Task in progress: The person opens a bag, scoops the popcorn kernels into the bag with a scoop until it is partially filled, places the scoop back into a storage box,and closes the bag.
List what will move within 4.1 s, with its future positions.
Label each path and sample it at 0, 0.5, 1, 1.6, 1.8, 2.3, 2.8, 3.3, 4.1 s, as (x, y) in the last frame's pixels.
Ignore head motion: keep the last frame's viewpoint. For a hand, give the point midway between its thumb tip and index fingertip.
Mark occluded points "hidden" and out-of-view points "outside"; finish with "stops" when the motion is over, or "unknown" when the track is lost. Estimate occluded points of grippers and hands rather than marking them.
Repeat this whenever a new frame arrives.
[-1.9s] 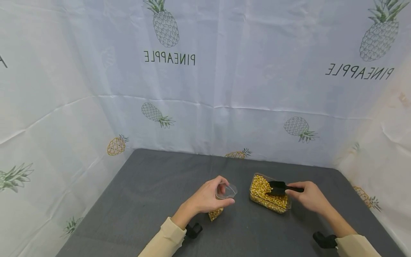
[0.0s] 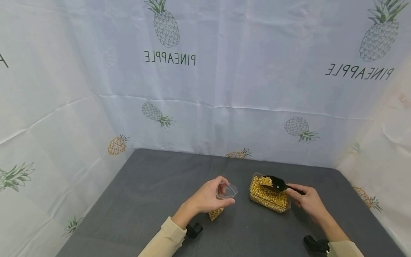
black plastic scoop: (280, 185) (281, 185) (280, 185) (276, 184) (275, 183) (267, 181) (259, 183) (253, 186) (246, 187)
right hand: (289, 189) (291, 189) (291, 188) (287, 187) (285, 187) (277, 184) (269, 185) (262, 188) (254, 190)

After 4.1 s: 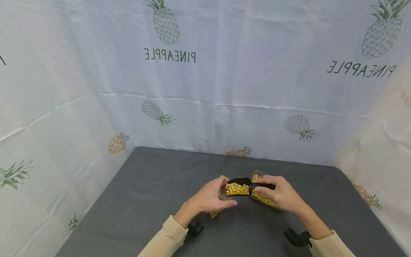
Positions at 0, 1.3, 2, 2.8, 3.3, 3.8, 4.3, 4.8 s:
right hand: (254, 188) (251, 189) (249, 190) (248, 190) stops

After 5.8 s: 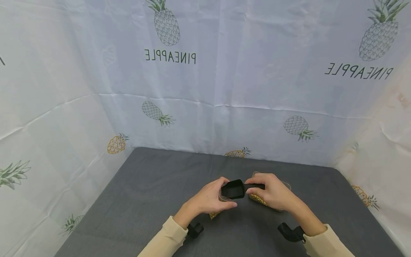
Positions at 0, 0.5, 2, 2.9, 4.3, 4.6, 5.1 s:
black plastic scoop: (239, 188) (246, 187) (275, 188) (289, 193) (281, 197) stops
right hand: (246, 190) (254, 188) (284, 191) (297, 197) (286, 201) stops

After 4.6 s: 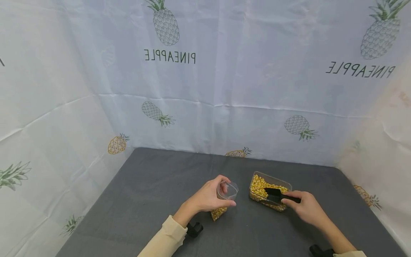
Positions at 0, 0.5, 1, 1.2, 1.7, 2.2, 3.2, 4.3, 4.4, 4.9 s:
black plastic scoop: (279, 196) (279, 195) (279, 195) (279, 194) (279, 191) (280, 187) (267, 186) (252, 188) (250, 188) (247, 189)
right hand: (284, 201) (285, 200) (286, 199) (287, 198) (288, 195) (290, 190) (278, 189) (261, 189) (259, 189) (255, 190)

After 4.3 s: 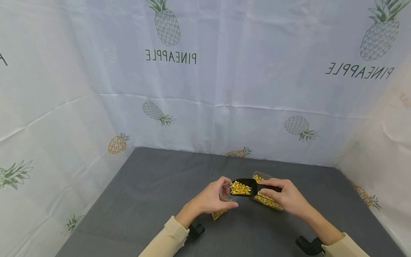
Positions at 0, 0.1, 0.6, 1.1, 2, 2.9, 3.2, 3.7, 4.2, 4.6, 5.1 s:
black plastic scoop: (252, 188) (250, 187) (247, 188) stops
right hand: (260, 189) (259, 189) (255, 190) (252, 191) (252, 191) (251, 190) (251, 190) (250, 192) (250, 192) (249, 192) (253, 190)

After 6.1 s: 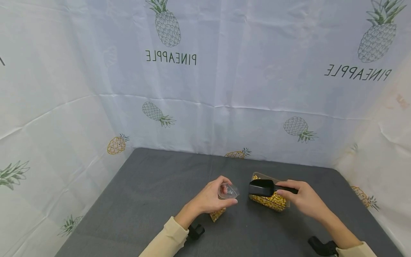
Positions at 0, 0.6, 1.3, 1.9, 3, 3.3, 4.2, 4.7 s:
black plastic scoop: (269, 188) (283, 189) (289, 190) (284, 191) (277, 190) (277, 191) (280, 187) (279, 183)
right hand: (278, 191) (291, 193) (297, 194) (291, 193) (282, 194) (283, 194) (288, 190) (289, 186)

